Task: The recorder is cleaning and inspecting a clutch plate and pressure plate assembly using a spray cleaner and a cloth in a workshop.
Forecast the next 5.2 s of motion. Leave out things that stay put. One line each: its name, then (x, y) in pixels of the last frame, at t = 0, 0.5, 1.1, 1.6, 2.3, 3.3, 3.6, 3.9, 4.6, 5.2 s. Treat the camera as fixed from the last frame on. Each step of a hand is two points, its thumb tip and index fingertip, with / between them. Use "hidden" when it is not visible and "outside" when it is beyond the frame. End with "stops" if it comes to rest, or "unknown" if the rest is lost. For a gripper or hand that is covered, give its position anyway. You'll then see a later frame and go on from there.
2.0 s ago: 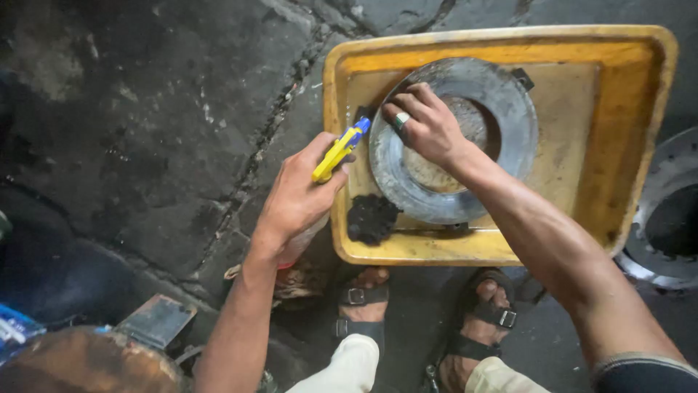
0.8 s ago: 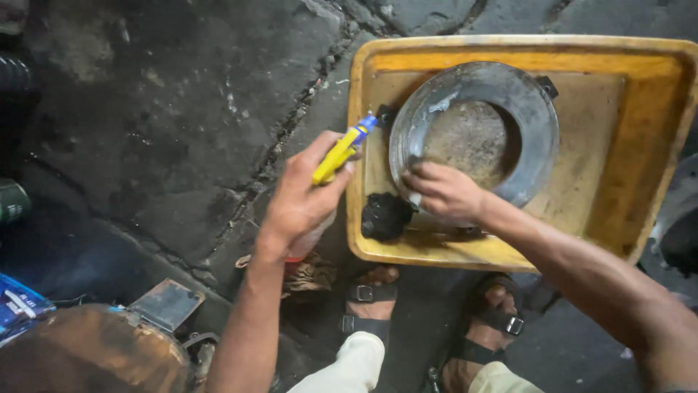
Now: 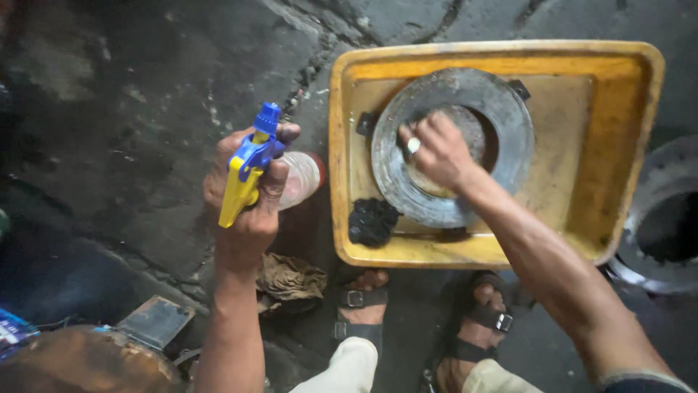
spray bottle with blue and yellow trigger: (268, 171) (272, 178) (273, 188) (276, 185) (286, 189) (291, 195) (290, 201) stops
small piece of sandpaper: (410, 129) (414, 106) (509, 104) (529, 113) (534, 114) (537, 98) (547, 151) (528, 106) (529, 184) (526, 193)
left hand: (286, 160)/(273, 140) (288, 167)/(275, 142) (284, 184)/(272, 161) (282, 175)/(269, 153) (302, 188)/(290, 165) (309, 193)/(296, 165) (307, 197)/(294, 170) (310, 195)/(292, 167) (303, 202)/(290, 170) (303, 207)/(287, 175)
right hand: (416, 141)/(409, 129) (443, 117)/(438, 106) (504, 102)/(509, 93) (543, 121)/(537, 105) (546, 106)/(542, 109) (530, 96)/(535, 87) (539, 148)/(549, 143) (528, 112)/(538, 101) (524, 178)/(530, 179) (521, 190)/(526, 190)

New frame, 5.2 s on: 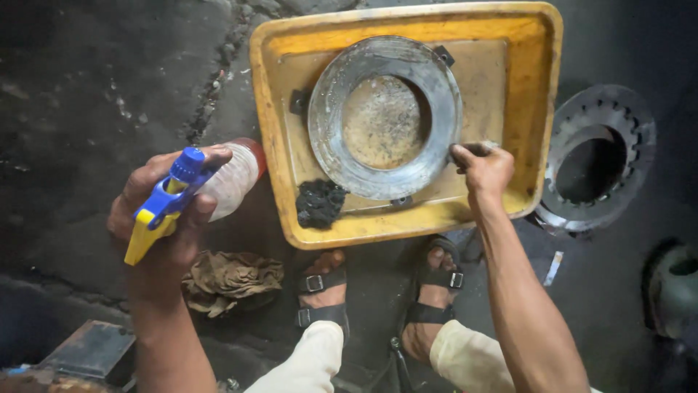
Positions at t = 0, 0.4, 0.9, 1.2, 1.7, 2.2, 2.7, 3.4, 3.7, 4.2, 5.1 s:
spray bottle with blue and yellow trigger: (201, 192) (212, 192) (210, 193) (208, 193) (208, 193) (211, 192) (210, 190) (216, 188) (215, 187) (215, 186) (224, 183)
small piece of sandpaper: (460, 154) (472, 153) (470, 146) (472, 133) (452, 165) (450, 173) (435, 174) (434, 171) (449, 172) (437, 175) (417, 181)
left hand: (217, 193)/(194, 160) (223, 193)/(203, 160) (224, 192)/(204, 161) (222, 192)/(205, 159) (222, 190)/(203, 166) (231, 191)/(211, 160) (223, 188)/(200, 155) (227, 183)/(208, 153) (226, 180)/(207, 152) (228, 177)/(206, 150) (236, 179)/(220, 157)
right hand: (455, 152)/(460, 152) (468, 148)/(479, 148) (466, 149)/(471, 147) (470, 135)/(477, 134) (446, 161)/(456, 158) (440, 178)/(452, 175) (436, 183)/(438, 176) (440, 176)/(448, 158) (440, 173)/(445, 168) (434, 178)/(436, 171) (415, 186)/(413, 185)

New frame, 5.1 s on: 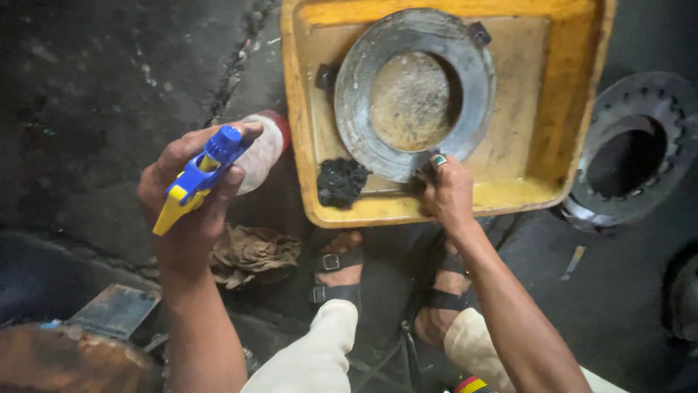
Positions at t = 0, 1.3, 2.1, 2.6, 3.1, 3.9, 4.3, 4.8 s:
spray bottle with blue and yellow trigger: (229, 169) (207, 175) (210, 175) (217, 222) (200, 243) (212, 235) (260, 253) (272, 244)
small piece of sandpaper: (428, 166) (377, 177) (389, 167) (388, 166) (378, 169) (359, 173) (357, 168) (440, 155)
black rag: (341, 182) (341, 182) (341, 182) (341, 182) (341, 182) (505, 86) (503, 81) (503, 81)
left hand: (242, 165)/(225, 142) (224, 171)/(211, 136) (234, 164)/(221, 131) (253, 217)/(245, 179) (223, 243)/(216, 208) (238, 234)/(234, 198) (297, 248)/(295, 213) (344, 215)/(326, 208)
right hand: (423, 171)/(421, 170) (401, 187)/(391, 171) (397, 188)/(395, 176) (394, 172)/(396, 160) (379, 180)/(365, 161) (523, 135)/(514, 110) (367, 182)/(359, 164) (445, 153)/(448, 140)

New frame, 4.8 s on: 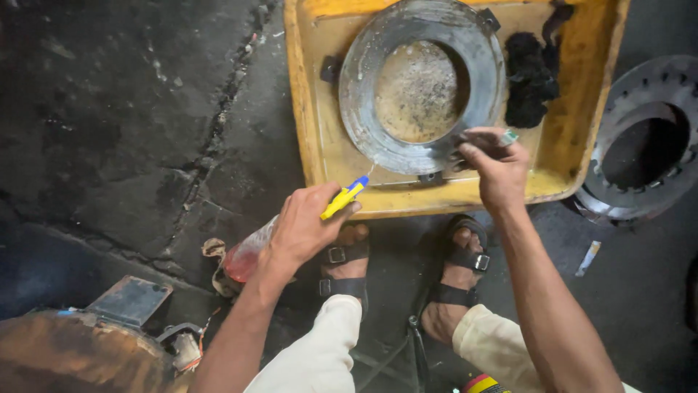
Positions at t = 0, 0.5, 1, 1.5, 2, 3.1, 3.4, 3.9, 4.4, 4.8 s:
spray bottle with blue and yellow trigger: (286, 231) (298, 236) (314, 232) (319, 232) (318, 232) (290, 222) (286, 221) (280, 215) (232, 209) (198, 203)
small piece of sandpaper: (462, 147) (540, 139) (558, 155) (559, 166) (553, 165) (417, 156) (405, 155) (365, 131) (372, 131) (356, 129)
left hand: (358, 206)/(341, 199) (387, 226)/(368, 208) (403, 225)/(381, 201) (410, 231)/(397, 202) (404, 226)/(388, 197) (344, 200)/(334, 173) (338, 202)/(330, 180) (315, 188)/(310, 166) (238, 189)/(250, 168) (177, 192)/(197, 143)
right hand: (465, 148)/(469, 135) (542, 137)/(543, 127) (560, 154)/(563, 146) (564, 160)/(566, 154) (559, 163)/(562, 155) (430, 158)/(423, 154) (430, 157)/(422, 154) (375, 160)/(379, 149) (376, 164)/(381, 155) (361, 161)/(369, 149)

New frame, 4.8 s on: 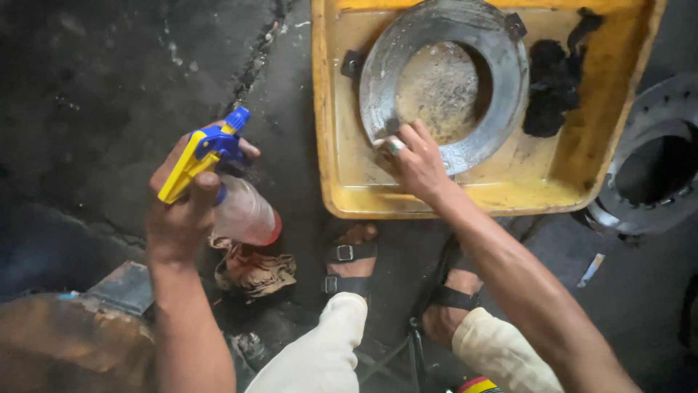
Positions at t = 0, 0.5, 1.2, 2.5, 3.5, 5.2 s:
spray bottle with blue and yellow trigger: (227, 191) (197, 172) (190, 167) (221, 192) (229, 187) (245, 177)
small piece of sandpaper: (392, 128) (379, 98) (403, 143) hidden (388, 59) hidden
left hand: (211, 178)/(229, 129) (134, 188)/(173, 127) (132, 188)/(163, 106) (223, 190)/(205, 157) (231, 184)/(215, 150) (245, 179)/(223, 142)
right hand: (383, 160)/(392, 149) (380, 110)/(383, 102) (398, 164)/(400, 151) (410, 36)/(406, 34) (393, 56)/(389, 50) (422, 46)/(420, 29)

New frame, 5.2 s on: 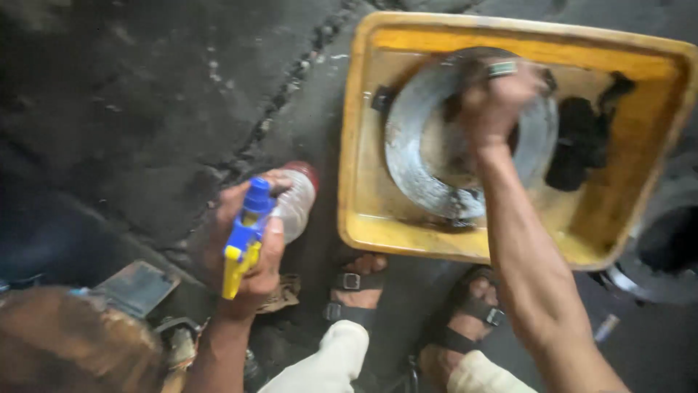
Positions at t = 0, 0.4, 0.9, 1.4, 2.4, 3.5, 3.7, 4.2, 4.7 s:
small piece of sandpaper: hidden (408, 106) (431, 86) (443, 95) (437, 101) (436, 101) (433, 103) (435, 105) (438, 107)
left hand: (270, 219)/(255, 186) (267, 218)/(257, 187) (268, 217)/(256, 185) (272, 216)/(260, 184) (272, 215)/(263, 185) (284, 219)/(276, 188) stops
right hand: (441, 94)/(440, 78) (434, 98)/(430, 90) (443, 93)/(440, 77) (449, 115)/(436, 85) (440, 111)/(436, 87) (439, 107)/(440, 95) (445, 103)/(440, 92) (436, 104)/(435, 92) (445, 108)/(451, 94)

